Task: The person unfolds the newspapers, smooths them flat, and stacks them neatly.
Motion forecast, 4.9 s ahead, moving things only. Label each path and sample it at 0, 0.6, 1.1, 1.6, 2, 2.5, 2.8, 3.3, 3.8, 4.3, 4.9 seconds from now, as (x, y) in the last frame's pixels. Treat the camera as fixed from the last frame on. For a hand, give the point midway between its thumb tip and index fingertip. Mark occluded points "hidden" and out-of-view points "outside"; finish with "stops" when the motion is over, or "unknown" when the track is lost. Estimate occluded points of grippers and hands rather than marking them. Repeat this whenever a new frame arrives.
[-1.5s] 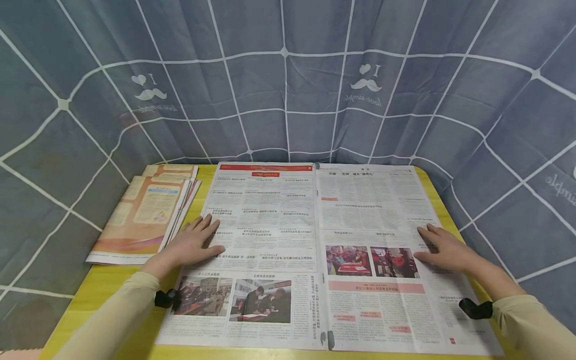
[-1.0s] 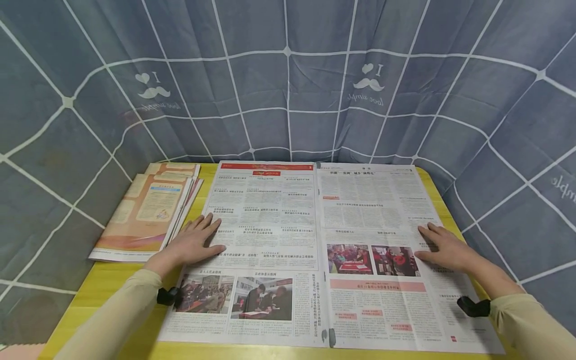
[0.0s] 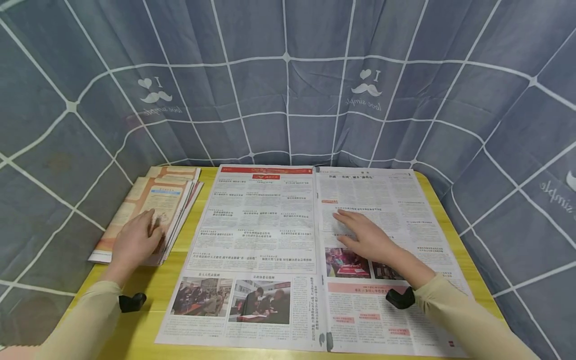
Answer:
newspaper with orange and red back page: (147, 218) (147, 218) (150, 217) (149, 219) (151, 220) (159, 211) (163, 201) (200, 188) (241, 189) (272, 195) (309, 204)
left hand: (153, 218) (116, 226) (121, 232) (119, 230) (115, 228) (114, 212) (121, 199) (160, 188) (205, 190) (239, 199) (277, 208)
right hand: (333, 227) (266, 236) (244, 242) (239, 246) (237, 247) (237, 245) (237, 241) (245, 220) (267, 199) (300, 199) (335, 207)

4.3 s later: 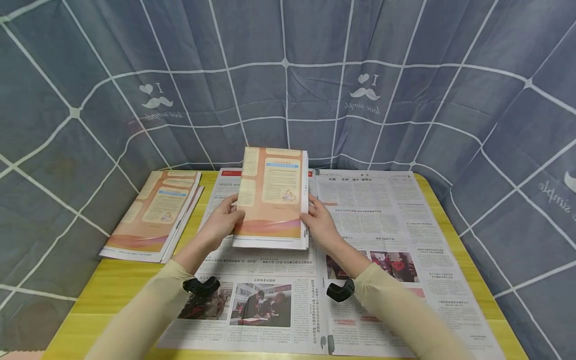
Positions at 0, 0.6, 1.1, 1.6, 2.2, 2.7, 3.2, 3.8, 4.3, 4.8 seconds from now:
newspaper with orange and red back page: (272, 198) (308, 206) (323, 216) (325, 223) (326, 225) (324, 226) (323, 226) (323, 226) (322, 224) (320, 221)
left hand: (240, 202) (277, 211) (291, 217) (293, 223) (294, 226) (296, 231) (297, 242) unknown
right hand: (300, 201) (335, 209) (349, 218) (350, 224) (350, 226) (351, 227) (352, 229) (348, 228) (344, 228) (335, 240)

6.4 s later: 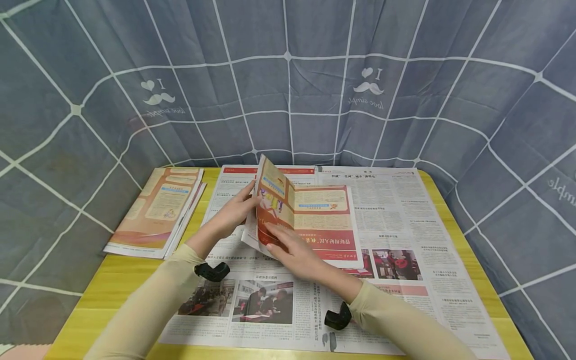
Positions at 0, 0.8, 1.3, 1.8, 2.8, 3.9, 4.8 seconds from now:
newspaper with orange and red back page: (295, 218) (295, 220) (295, 220) (294, 220) (300, 222) (305, 233) (307, 234)
left hand: (255, 187) (242, 193) (237, 197) (234, 205) (239, 215) (242, 222) (251, 224)
right hand: (264, 234) (327, 219) (356, 212) (361, 214) (360, 219) (362, 224) (367, 233)

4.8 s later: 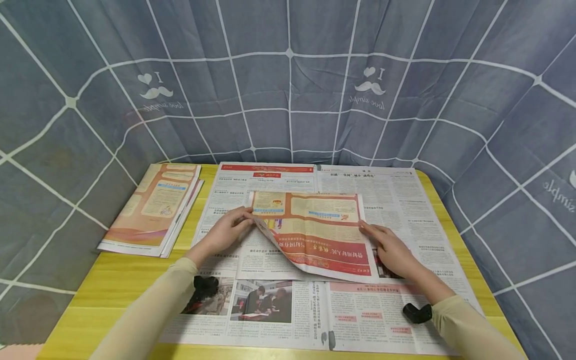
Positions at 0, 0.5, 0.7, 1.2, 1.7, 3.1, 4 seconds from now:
newspaper with orange and red back page: (307, 233) (308, 228) (308, 228) (309, 225) (312, 225) (316, 230) (320, 243)
left hand: (250, 223) (248, 206) (248, 197) (247, 179) (249, 173) (254, 187) (260, 201)
right hand: (366, 233) (363, 219) (365, 207) (375, 187) (376, 183) (375, 194) (371, 210)

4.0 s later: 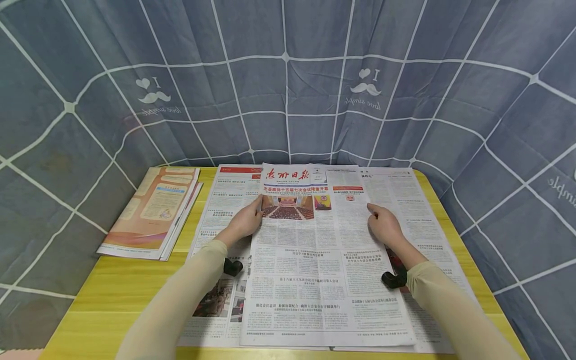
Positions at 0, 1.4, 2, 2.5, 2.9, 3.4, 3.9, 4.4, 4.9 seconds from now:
left hand: (259, 202) (324, 239) unknown
right hand: (369, 210) (368, 211) (377, 211) (373, 218) (364, 216) (356, 218) (354, 218) (355, 219) (363, 218)

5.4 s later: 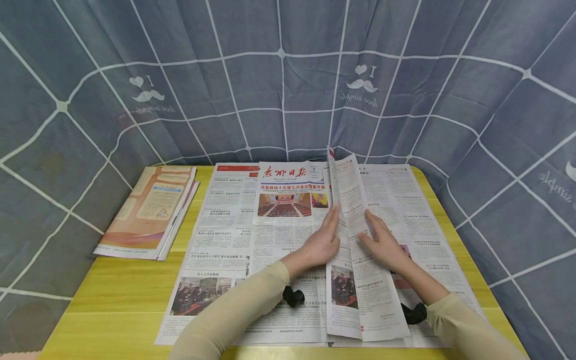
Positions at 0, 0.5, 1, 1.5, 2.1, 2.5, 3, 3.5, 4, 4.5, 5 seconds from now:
left hand: (334, 220) (326, 218) (303, 211) (269, 205) (229, 201) (205, 203) (193, 211) (194, 224) (193, 228) stops
right hand: (361, 222) (364, 225) (368, 223) (384, 221) (410, 220) (423, 220) (433, 221) (429, 227) (428, 233) stops

